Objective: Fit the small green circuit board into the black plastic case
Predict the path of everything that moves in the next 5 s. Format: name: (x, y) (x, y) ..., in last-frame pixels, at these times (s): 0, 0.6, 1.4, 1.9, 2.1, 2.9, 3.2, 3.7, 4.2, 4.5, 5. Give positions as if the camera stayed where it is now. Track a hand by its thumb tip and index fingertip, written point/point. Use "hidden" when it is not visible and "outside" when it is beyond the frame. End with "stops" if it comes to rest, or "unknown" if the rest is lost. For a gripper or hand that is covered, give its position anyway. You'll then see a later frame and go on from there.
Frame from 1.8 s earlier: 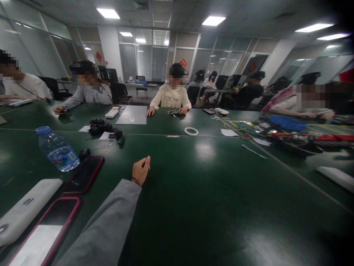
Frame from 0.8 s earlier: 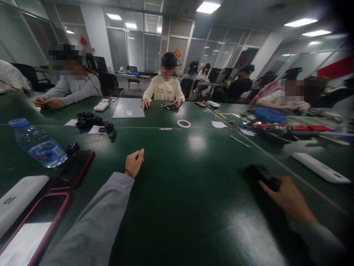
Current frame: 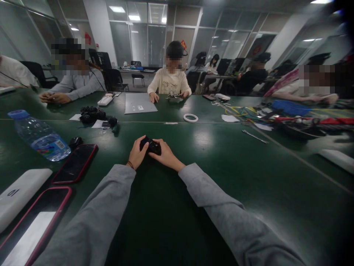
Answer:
black plastic case: (151, 146) (151, 145) (152, 145) (152, 145) (152, 145) (152, 144) (153, 143) (153, 142) (155, 141) stops
left hand: (147, 143)/(145, 136) (144, 141)/(145, 135) (146, 140)/(148, 134) (142, 134)/(140, 133) (139, 133)/(136, 133) (145, 149)/(136, 142) (148, 151)/(139, 146) (149, 144)/(148, 144) (157, 141)/(151, 145) (155, 140)/(151, 143) (157, 141)/(154, 143)
right hand: (150, 154)/(154, 141) (152, 155)/(153, 138) (152, 152)/(154, 138) (166, 139)/(168, 141) (168, 145)/(172, 147) (159, 143)/(168, 142) (162, 143)/(170, 140) (159, 140)/(163, 143) (157, 144)/(163, 144) (158, 143)/(160, 137) (160, 141)/(161, 134)

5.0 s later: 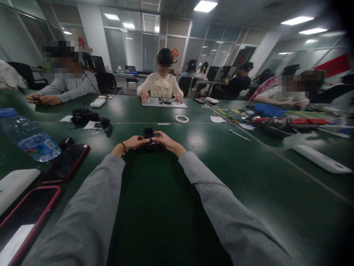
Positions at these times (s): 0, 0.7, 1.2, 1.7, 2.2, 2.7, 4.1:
left hand: (150, 140)/(146, 142) (149, 140)/(147, 137) (147, 141)/(147, 135) (146, 142)/(146, 134) (139, 131)/(142, 131) (141, 136)/(142, 131) (142, 138)/(145, 130)
right hand: (152, 140)/(154, 134) (152, 140)/(153, 134) (152, 140)/(151, 133) (149, 141)/(149, 135) (152, 141)/(153, 134) (147, 146)/(149, 137) (151, 138)/(152, 135)

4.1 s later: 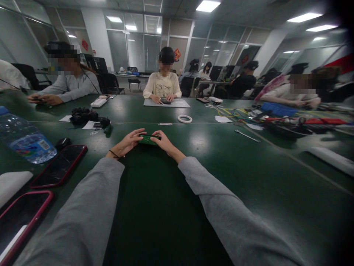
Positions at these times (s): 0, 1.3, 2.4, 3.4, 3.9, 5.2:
black plastic case: (148, 145) (153, 136) (166, 132) (169, 140) (167, 137) (170, 153)
small green circuit board: (148, 140) hidden (147, 139) (153, 150) stops
left hand: (142, 139)/(145, 130) (136, 134)/(124, 135) (134, 135)/(123, 139) (120, 152)/(114, 164) (118, 146)/(114, 161) (128, 151)/(121, 160)
right hand: (151, 138)/(153, 135) (156, 140)/(157, 131) (168, 135)/(171, 130) (154, 162)/(156, 152) (172, 141)/(176, 131) (153, 162)/(151, 150)

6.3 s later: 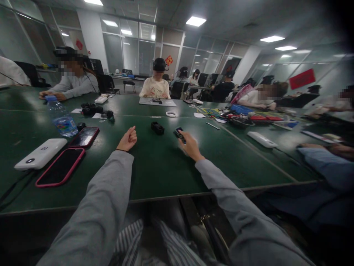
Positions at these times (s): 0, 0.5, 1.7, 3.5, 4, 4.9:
black plastic case: (158, 129) (158, 129) hidden hidden (132, 139) (146, 140)
small green circuit board: (180, 134) (250, 153) hidden hidden hidden hidden
left hand: (135, 128)/(130, 133) (135, 128)/(130, 134) (134, 130)/(129, 134) (136, 130)/(133, 132) (124, 128)/(125, 127) (143, 133)/(142, 132)
right hand: (182, 141)/(181, 132) (245, 153)/(252, 144) unknown

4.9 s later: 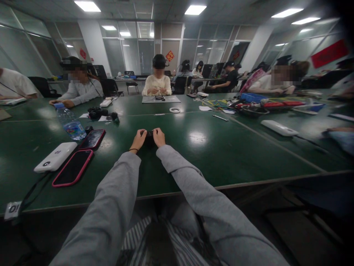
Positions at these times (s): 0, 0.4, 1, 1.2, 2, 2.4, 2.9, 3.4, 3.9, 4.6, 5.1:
black plastic case: (149, 138) (137, 140) (142, 140) (142, 139) (142, 139) (142, 139) (141, 136) (163, 113) (159, 129) (162, 131) (162, 131)
left hand: (146, 131)/(145, 130) (131, 130)/(128, 131) (137, 136)/(139, 136) (137, 136)/(139, 136) (136, 136)/(139, 136) (136, 136)/(139, 136) (138, 138)/(140, 136) (136, 134)/(138, 133) (136, 133)/(138, 132) (131, 136)/(136, 131) (128, 137)/(132, 133)
right hand: (155, 130)/(153, 131) (148, 129)/(146, 136) (145, 133)/(146, 136) (145, 133)/(146, 136) (145, 133)/(146, 136) (145, 133)/(146, 136) (138, 140)/(142, 132) (162, 117)/(166, 108) (160, 128)/(160, 124) (142, 142)/(146, 133) (148, 135)/(150, 129)

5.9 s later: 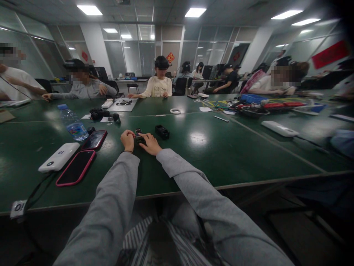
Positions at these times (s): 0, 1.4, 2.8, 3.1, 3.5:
small green circuit board: (139, 136) (142, 136) (144, 131) (145, 132) (143, 135)
left hand: (131, 136)/(134, 135) (137, 137)/(139, 134) (140, 133)/(142, 131) (139, 134)/(142, 133) (136, 134)/(140, 134)
right hand: (140, 144)/(139, 134) (145, 136)/(146, 134) (147, 138)/(150, 133) (147, 139)/(150, 135) (148, 142)/(148, 138)

